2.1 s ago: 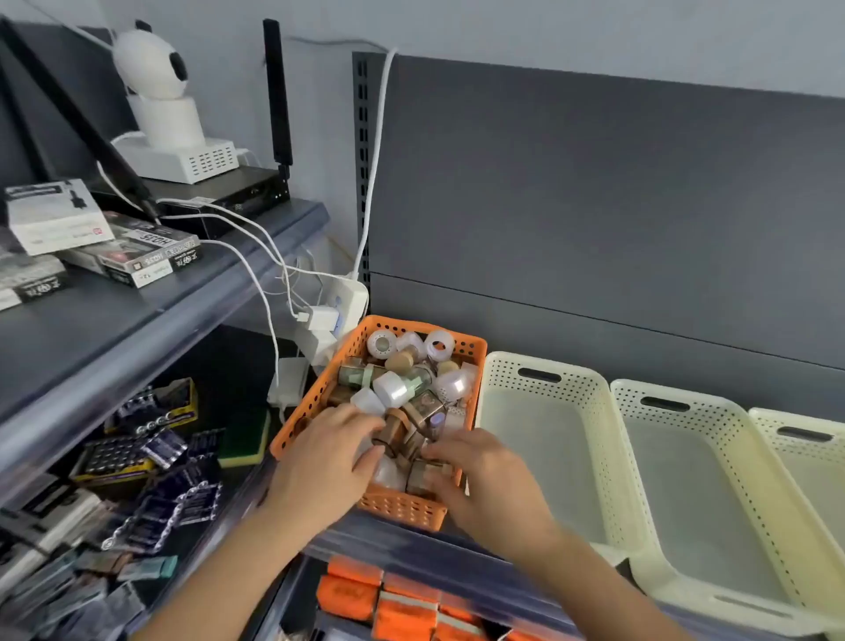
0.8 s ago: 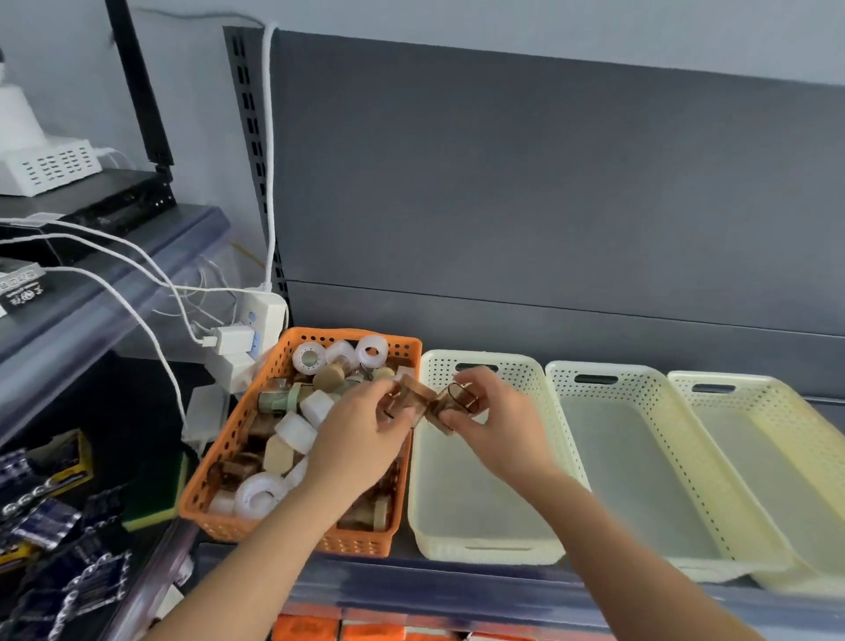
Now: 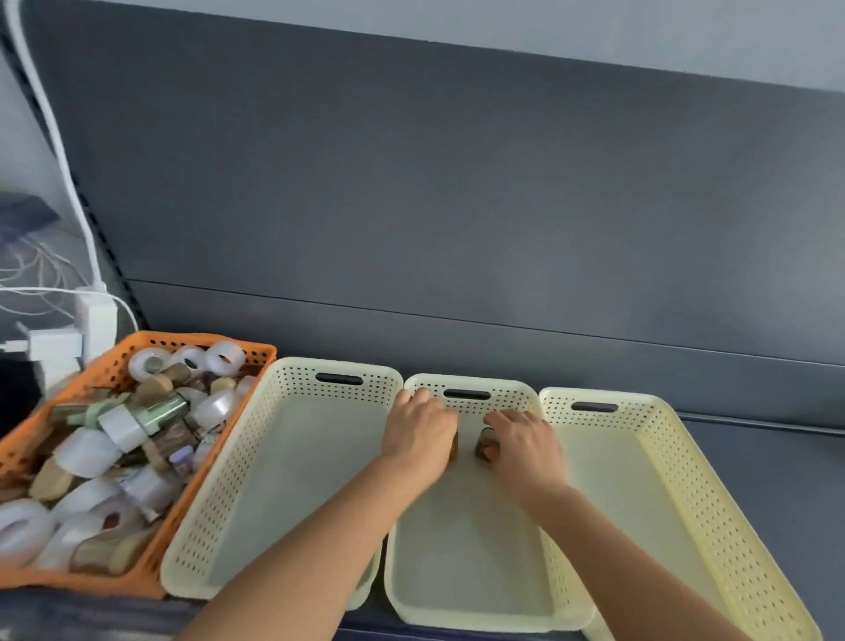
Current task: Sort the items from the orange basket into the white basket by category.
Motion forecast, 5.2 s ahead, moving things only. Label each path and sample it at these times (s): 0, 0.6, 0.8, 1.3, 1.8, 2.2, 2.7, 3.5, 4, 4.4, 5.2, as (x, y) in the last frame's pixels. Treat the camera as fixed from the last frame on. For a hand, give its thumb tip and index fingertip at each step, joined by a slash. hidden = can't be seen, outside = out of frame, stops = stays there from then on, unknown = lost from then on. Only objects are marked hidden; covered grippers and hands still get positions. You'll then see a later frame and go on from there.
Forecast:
brown pencil sharpener with reddish lid: (452, 445) (427, 429) stops
brown pencil sharpener with tan lid: hidden hidden hidden (65, 470) (130, 412) (405, 440) (441, 465) (437, 459) stops
smoky brown pencil sharpener with beige lid: (111, 552) (111, 552) (111, 552) (102, 547) (227, 424) (454, 436) (482, 470) stops
clear tape roll: hidden hidden hidden hidden hidden hidden hidden hidden (80, 478) (180, 392) (358, 423)
clear tape roll: hidden hidden hidden hidden hidden hidden hidden hidden (132, 493) (202, 400) hidden
left hand: (434, 429)/(443, 426) (216, 441)/(221, 437) (93, 481)/(102, 456) (71, 473)/(54, 480) (129, 419)/(143, 378) (404, 443)/(410, 418) (430, 452)/(446, 439) (83, 489)/(110, 454) (81, 476)/(83, 465) (171, 401)/(166, 397) (257, 400)/(271, 399)
right hand: (499, 439)/(484, 415) (239, 477)/(241, 448) (108, 551)/(119, 523) (76, 567)/(125, 548) (199, 437)/(207, 407) (435, 437)/(449, 429) (480, 468)/(478, 457) (149, 488)/(173, 485) (137, 487)/(158, 479) (210, 413)/(216, 407) (299, 417)/(309, 410)

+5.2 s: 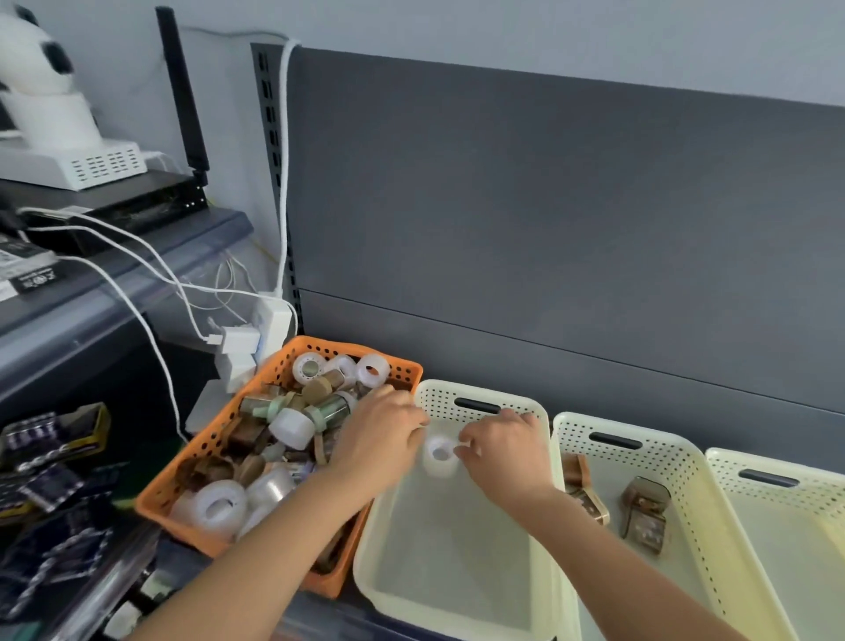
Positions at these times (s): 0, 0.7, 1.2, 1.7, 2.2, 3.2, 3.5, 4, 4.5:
clear tape roll: (292, 428) (297, 443) (443, 470) (443, 451) stops
clear tape roll: hidden (368, 415) (476, 471) hidden hidden hidden (419, 488) stops
green pencil sharpener: (327, 414) (327, 414) (327, 414) (327, 414) (324, 444) (505, 418) (619, 519) (600, 545) (587, 540)
brown translucent pencil sharpener: hidden hidden (329, 473) (329, 473) (332, 474) (548, 421) (648, 519) (625, 542) (627, 549)
left hand: (423, 418)/(431, 418) (299, 434)/(301, 428) (437, 466)/(446, 461) (435, 468)/(446, 462) (305, 452)/(337, 404) (510, 437)/(508, 401) (625, 523)/(623, 484) (606, 533)/(605, 502) (361, 470)/(364, 462)
right hand: (453, 439)/(458, 433) (371, 415)/(369, 405) (470, 470)/(478, 464) (462, 488)/(475, 478) (332, 468)/(347, 450) (528, 432)/(554, 409) (638, 538)/(639, 516) (636, 535)/(625, 509) (411, 499)/(408, 476)

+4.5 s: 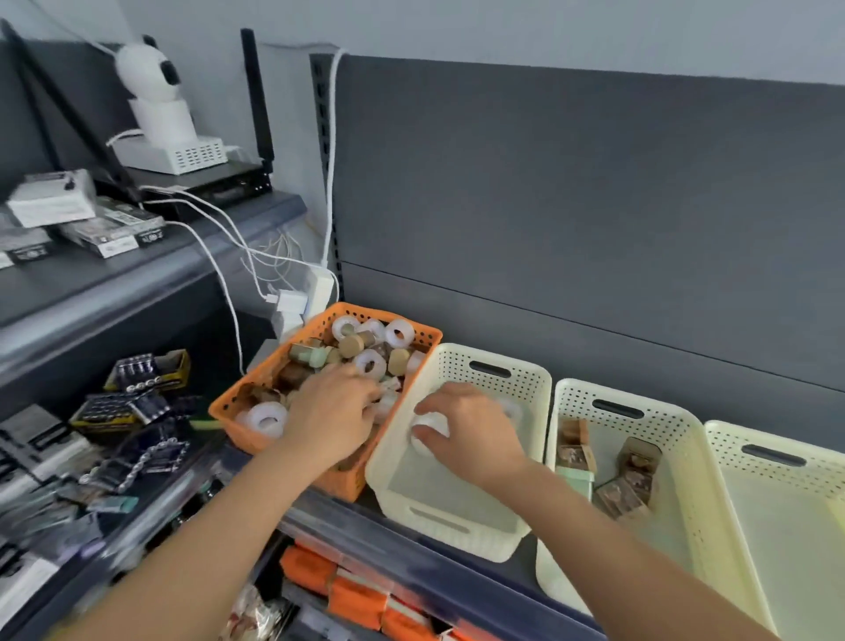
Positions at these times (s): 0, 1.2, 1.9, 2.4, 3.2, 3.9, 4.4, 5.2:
clear tape roll: (267, 419) (421, 426) (429, 468) stops
clear tape roll: hidden (455, 408) hidden hidden (491, 492) stops
clear tape roll: hidden hidden hidden (307, 418) (408, 356) (438, 427) stops
clear tape roll: hidden hidden hidden (310, 441) (440, 380) (465, 411) (482, 432) (482, 432)
clear tape roll: hidden hidden hidden hidden hidden (242, 415) (269, 427) (319, 375)
clear tape roll: hidden hidden hidden hidden hidden hidden (310, 443) (353, 380)
left hand: (375, 398)/(379, 394) (423, 409)/(423, 413) (384, 408)/(386, 409) (301, 408)/(309, 407) (406, 362)/(402, 361) (401, 384)/(410, 390) (273, 415)/(293, 416) (328, 378)/(325, 372)
right hand: (413, 421)/(413, 406) (455, 413)/(457, 405) (408, 436)/(408, 423) (316, 444)/(321, 444) (432, 379)/(444, 373) (430, 400)/(435, 394) (312, 440)/(311, 441) (352, 383)/(360, 383)

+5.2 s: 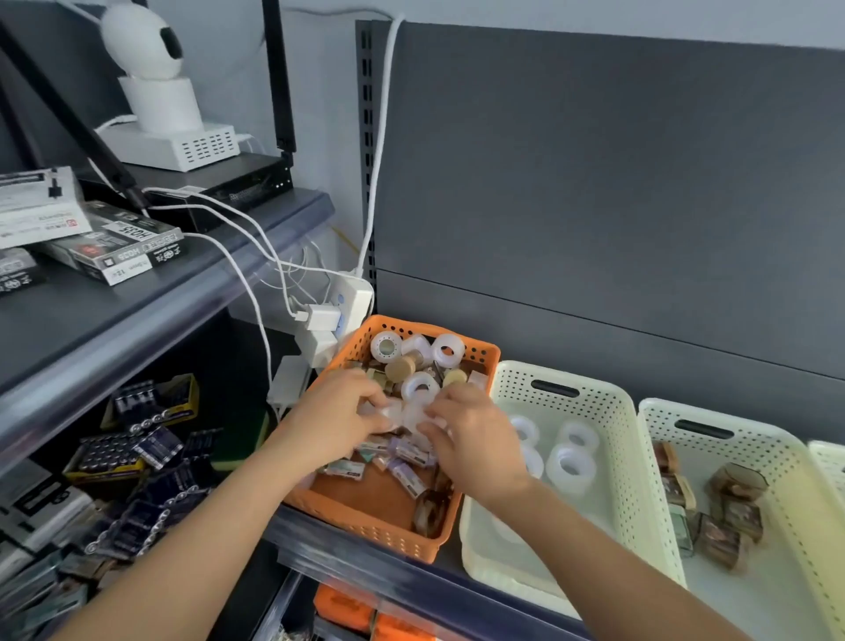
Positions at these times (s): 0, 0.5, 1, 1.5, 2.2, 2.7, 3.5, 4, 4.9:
clear tape roll: (385, 414) (534, 404) (536, 416) stops
clear tape roll: (420, 415) (566, 403) (562, 423) (577, 425) stops
bunch of small teal and pink erasers: hidden hidden hidden (372, 453) (391, 426) (406, 405) outside outside outside
bunch of small purple erasers: (409, 463) (406, 461) (402, 460) (399, 459) (419, 417) (434, 386) outside outside outside
left hand: (394, 416)/(391, 409) (527, 397)/(529, 394) (524, 404)/(527, 400) (351, 448)/(376, 447) (356, 456)/(367, 459) (409, 389)/(418, 377) outside outside (670, 441)/(669, 444)
right hand: (425, 421)/(432, 420) (571, 406)/(571, 404) (556, 414)/(552, 412) (414, 457)/(425, 451) (405, 471)/(415, 468) (420, 396)/(444, 408) outside outside (738, 457)/(714, 442)

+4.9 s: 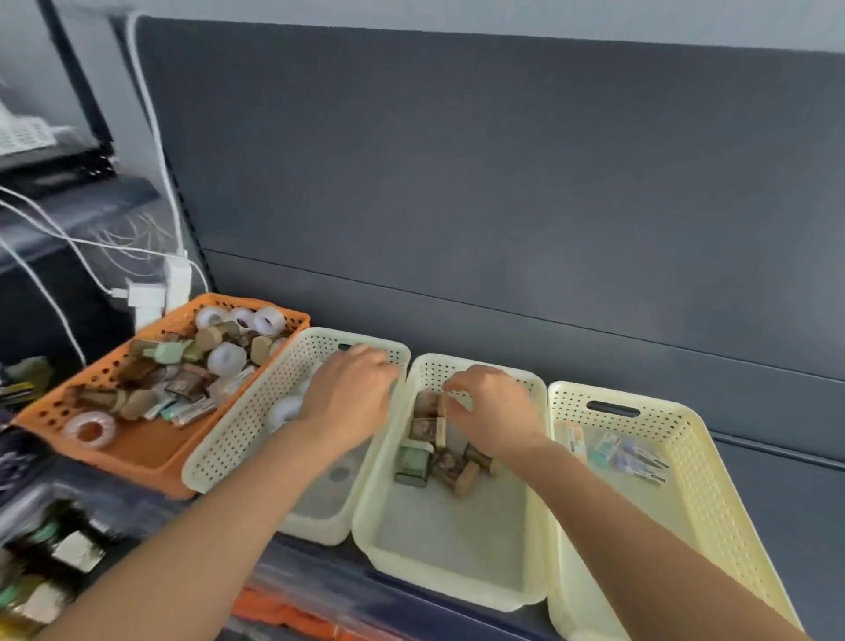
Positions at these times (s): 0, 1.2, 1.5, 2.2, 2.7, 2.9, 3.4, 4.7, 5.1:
brown pencil sharpener with tan lid: hidden (134, 370) (206, 339) (430, 427) (426, 428) stops
brown translucent pencil sharpener: (189, 382) (183, 377) (267, 346) (475, 431) (478, 446) stops
clear tape roll: (90, 430) (90, 430) (90, 430) (90, 430) (90, 430) (90, 430) hidden (291, 379) (309, 403)
clear tape roll: hidden hidden hidden hidden hidden hidden (221, 397) (341, 377) (350, 409)
left hand: (383, 379)/(393, 384) (130, 369)/(148, 360) (218, 341)/(231, 319) (428, 404)/(449, 375) (388, 397)/(396, 387) (302, 373)/(307, 370) (83, 408)/(89, 417) (289, 367)/(296, 371) (310, 393)/(321, 383)
right hand: (447, 391)/(443, 383) (166, 388)/(178, 357) (239, 352)/(261, 330) (462, 439)/(475, 402) (432, 413)/(425, 382) (352, 384)/(350, 360) (214, 394)/(224, 384) (323, 379)/(320, 375) (334, 408)/(336, 391)

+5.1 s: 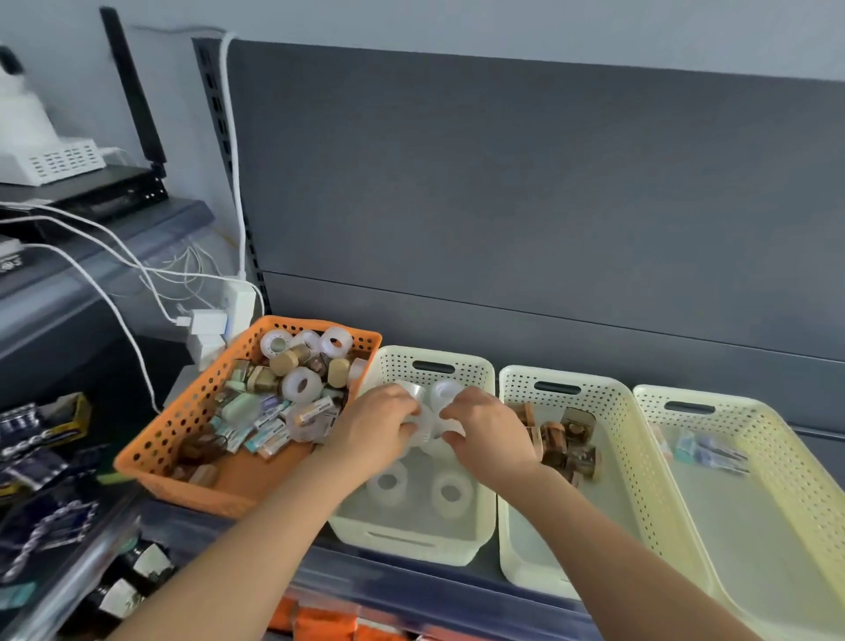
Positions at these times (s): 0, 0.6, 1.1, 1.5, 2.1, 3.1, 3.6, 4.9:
brown translucent pencil sharpener: hidden hidden hidden (223, 431) (301, 368) (543, 495) hidden hidden
smoky brown pencil sharpener with beige lid: (296, 488) (296, 488) (281, 485) (269, 483) (330, 380) (588, 522) (578, 502) hidden
small brown pencil sharpener: hidden hidden hidden hidden hidden (197, 476) (197, 476) (217, 409)
pale green pencil sharpener: hidden hidden (242, 409) (242, 409) (242, 409) (242, 409) (242, 409) (267, 375)
left hand: (417, 413)/(421, 401) (227, 436)/(234, 435) (211, 452)/(210, 445) (229, 424)/(219, 431) (288, 356)/(299, 352) (547, 474)/(554, 464) (351, 403)/(353, 404) (240, 418)/(243, 388)
right hand: (444, 427)/(437, 409) (310, 434)/(303, 428) (298, 481)/(302, 477) (272, 487)/(281, 484) (331, 393)/(335, 370) (572, 492)/(569, 484) (394, 421)/(392, 416) (255, 381)/(259, 348)

